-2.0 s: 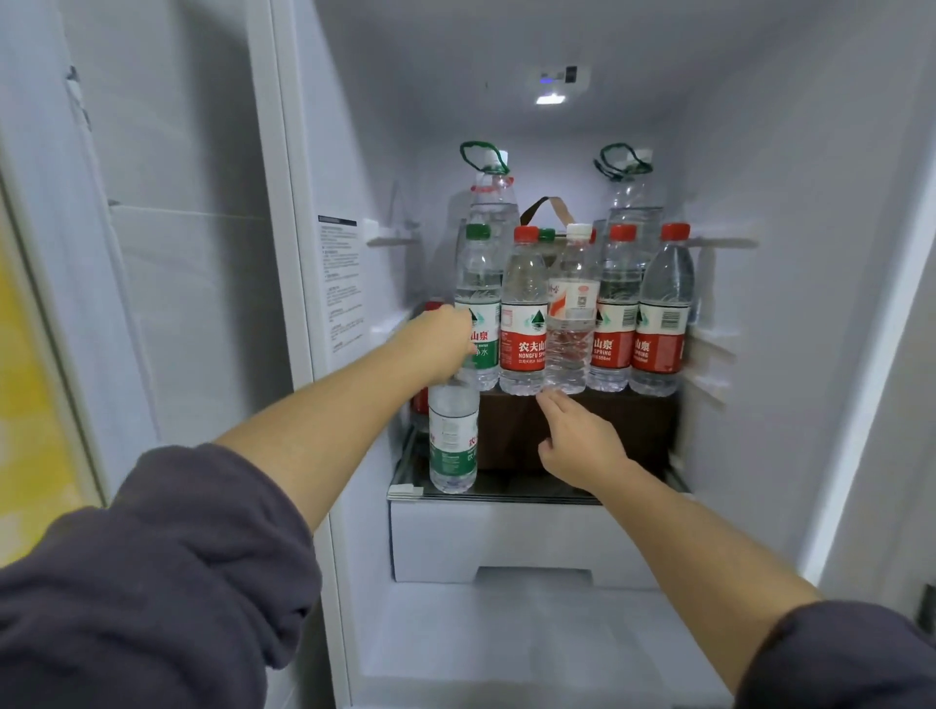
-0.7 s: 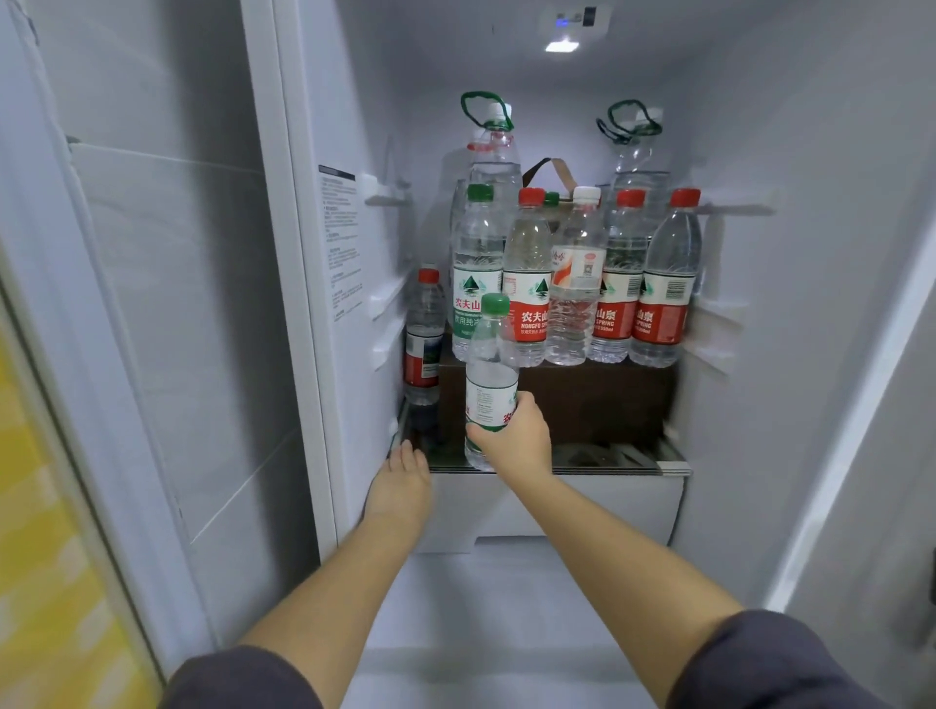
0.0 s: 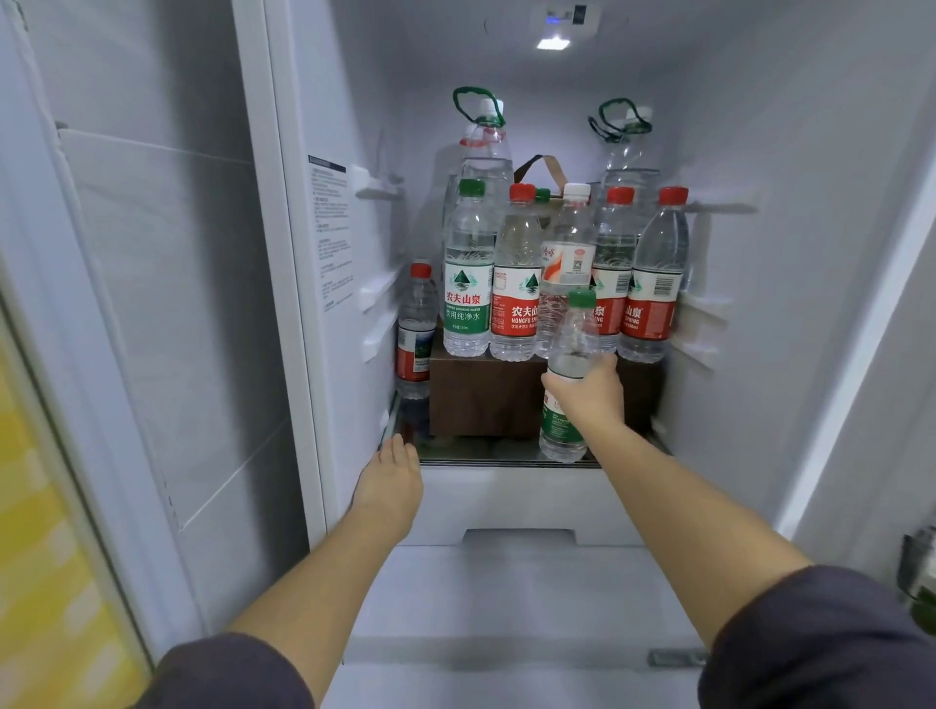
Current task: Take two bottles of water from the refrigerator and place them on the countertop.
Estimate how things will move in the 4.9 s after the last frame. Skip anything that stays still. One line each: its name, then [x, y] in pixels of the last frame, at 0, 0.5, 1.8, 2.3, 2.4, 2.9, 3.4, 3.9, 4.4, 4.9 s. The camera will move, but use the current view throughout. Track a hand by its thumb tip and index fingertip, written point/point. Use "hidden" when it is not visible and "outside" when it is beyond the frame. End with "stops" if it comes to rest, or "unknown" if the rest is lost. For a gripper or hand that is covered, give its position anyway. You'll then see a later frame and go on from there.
green-capped water bottle: [572, 379] [572, 377] [572, 378] [572, 380] [572, 379] [570, 380] [579, 404] [574, 532] [574, 536] [593, 548]
red-capped water bottle: [417, 332] [423, 340] [427, 339] [479, 370] [478, 370] [478, 372] [482, 400] [471, 530] [469, 527] [484, 533]
left hand: [390, 503]/[407, 434] [419, 286]/[418, 268] [423, 275]/[424, 254] [483, 306]/[479, 293] [483, 305]/[475, 284] [492, 413]/[464, 381] [502, 452]/[477, 415] [491, 597]/[469, 557] [500, 578]/[463, 501] [510, 591]/[489, 552]
right hand: [544, 375]/[591, 358] [548, 376]/[588, 370] [545, 378]/[589, 369] [546, 379]/[590, 368] [546, 379]/[589, 368] [541, 415]/[571, 388] [547, 447]/[570, 412] [543, 576]/[570, 541] [536, 557]/[584, 501] [552, 568]/[584, 535]

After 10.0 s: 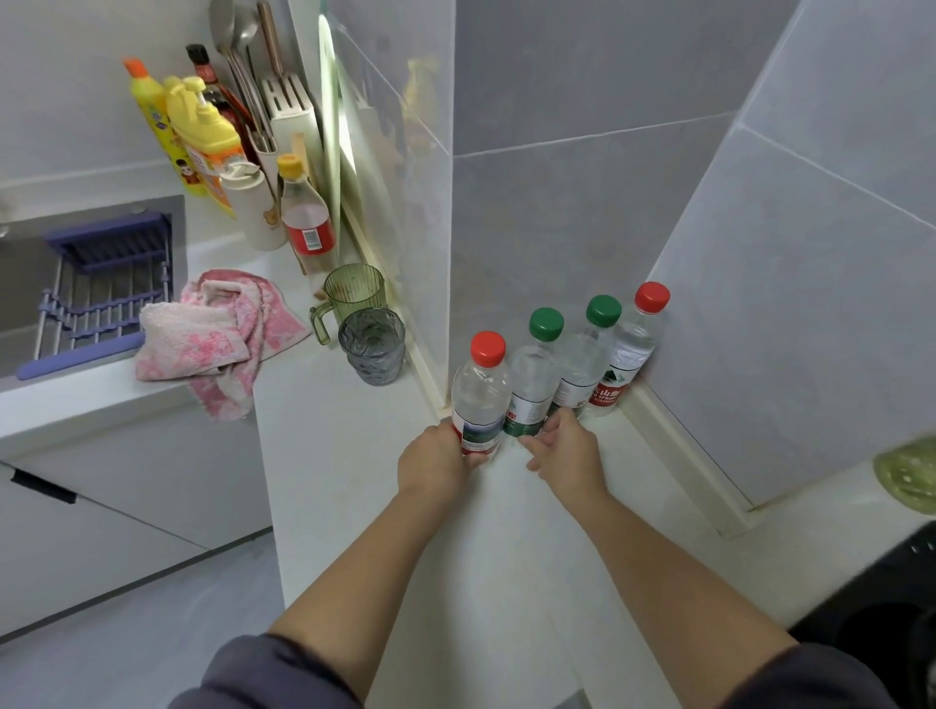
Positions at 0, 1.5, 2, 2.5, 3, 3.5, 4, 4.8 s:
left hand: [485, 446]/[450, 431] [481, 477]/[432, 455] [411, 708]/[292, 611] unknown
right hand: [524, 441]/[544, 436] [532, 452]/[565, 428] [529, 636]/[554, 520] outside unknown

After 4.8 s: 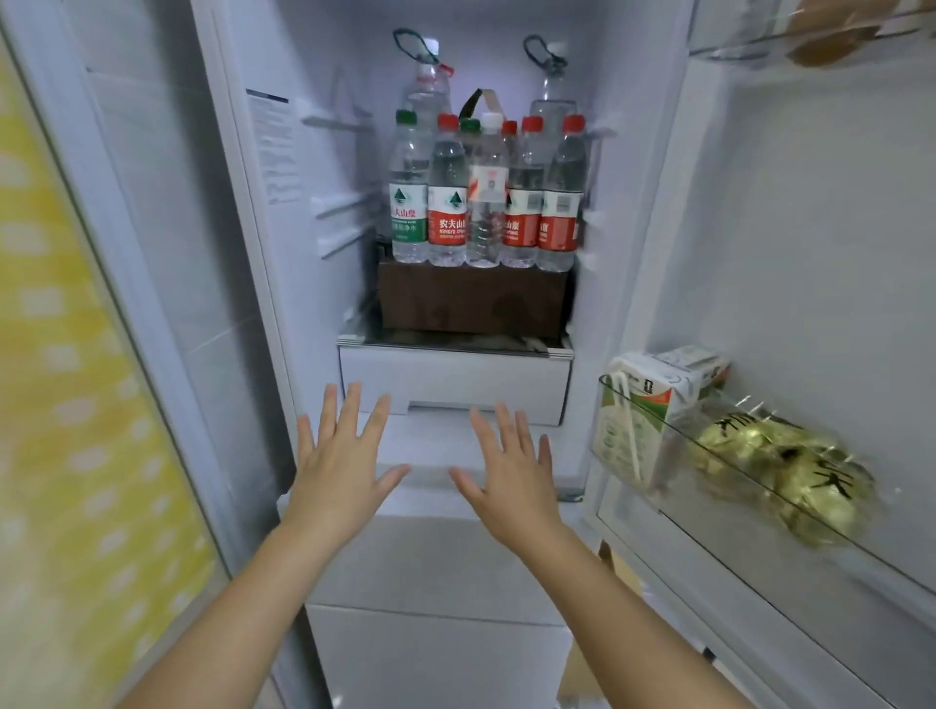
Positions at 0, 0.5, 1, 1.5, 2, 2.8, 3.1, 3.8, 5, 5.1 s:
white-capped water bottle with dark green label: hidden [377, 228] [377, 228] [380, 234] [383, 239] [354, 225] [355, 214] [456, 276] [489, 279] [489, 280]
left hand: [409, 455]/[382, 385] [379, 307]/[379, 259] [369, 240]/[373, 210] [388, 217]/[387, 183] [385, 205]/[385, 195] [357, 187]/[359, 165] [379, 165]/[371, 154] [432, 222]/[420, 236] [424, 226]/[399, 207] [426, 229]/[401, 215]
right hand: [455, 462]/[477, 406] [450, 314]/[464, 274] [455, 294]/[468, 309] [454, 293]/[468, 308] [443, 293]/[464, 306] [443, 295]/[452, 272] [438, 294]/[452, 272] [444, 296]/[467, 278] [474, 280]/[510, 266] [474, 282]/[509, 267]

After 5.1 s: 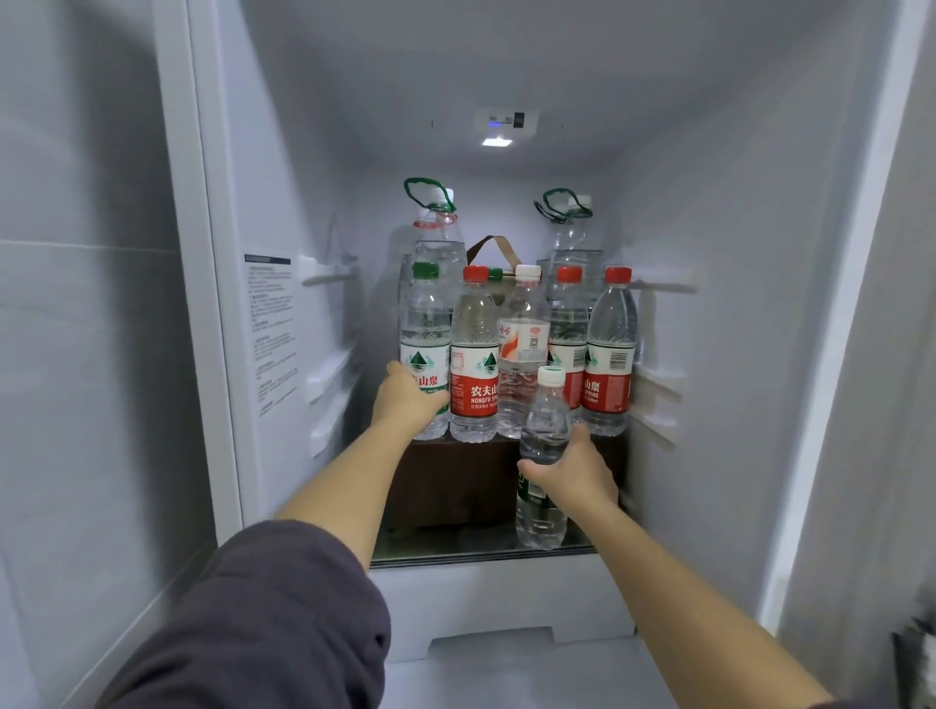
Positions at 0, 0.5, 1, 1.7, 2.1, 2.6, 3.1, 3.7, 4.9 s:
white-capped water bottle with dark green label: [544, 459] [544, 459] [544, 459] [545, 464] [562, 488] [552, 606] [558, 633] [585, 658] hidden
green-capped water bottle: [424, 352] [442, 419] [467, 461] [467, 468] [460, 492] [458, 610] [453, 642] [462, 654] hidden
left hand: [448, 394]/[411, 376] [472, 464]/[430, 434] [494, 501]/[450, 483] [496, 508]/[450, 470] [496, 533]/[454, 495] [490, 661]/[448, 621] [489, 697]/[449, 648] outside/[466, 670] unknown
right hand: [520, 461]/[560, 436] [517, 461]/[562, 437] [518, 460]/[562, 438] [512, 490]/[545, 455] [525, 519]/[565, 484] [523, 653]/[555, 608] [521, 676]/[559, 612] [539, 691]/[575, 648] unknown

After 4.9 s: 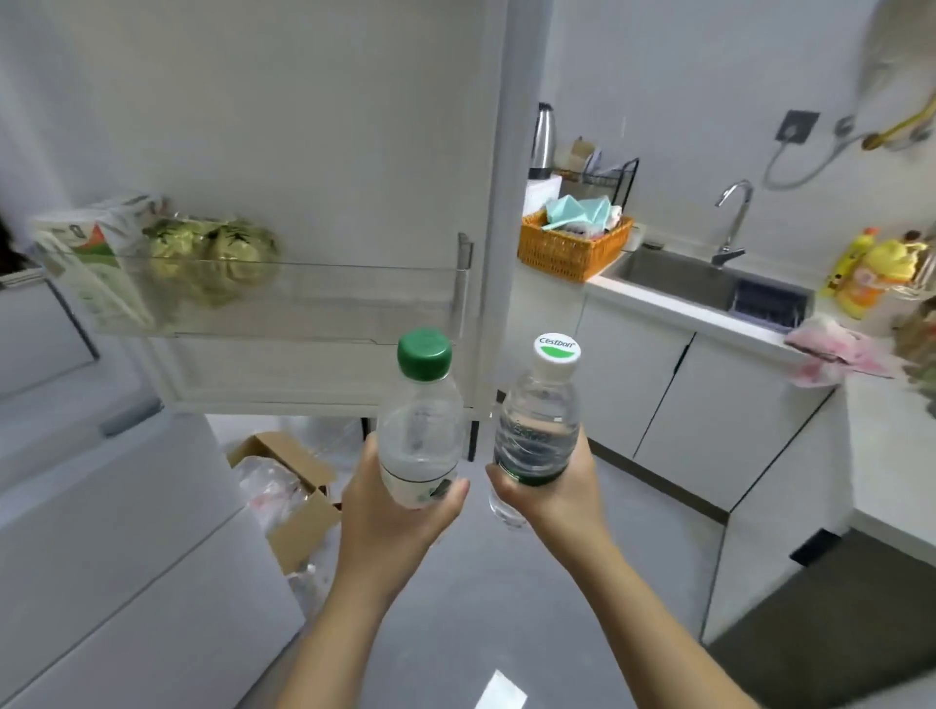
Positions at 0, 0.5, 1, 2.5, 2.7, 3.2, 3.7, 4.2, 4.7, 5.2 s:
white-capped water bottle with dark green label: [535, 428] [704, 378] [839, 384] outside outside outside outside outside outside outside
green-capped water bottle: [421, 430] [623, 352] [732, 341] outside outside outside outside outside outside outside
left hand: [463, 485]/[424, 470] [646, 404]/[622, 362] [744, 387]/[729, 355] outside outside outside outside outside outside outside
right hand: [487, 468]/[526, 430] [654, 404]/[692, 380] [780, 395]/[829, 376] outside outside outside outside outside outside outside

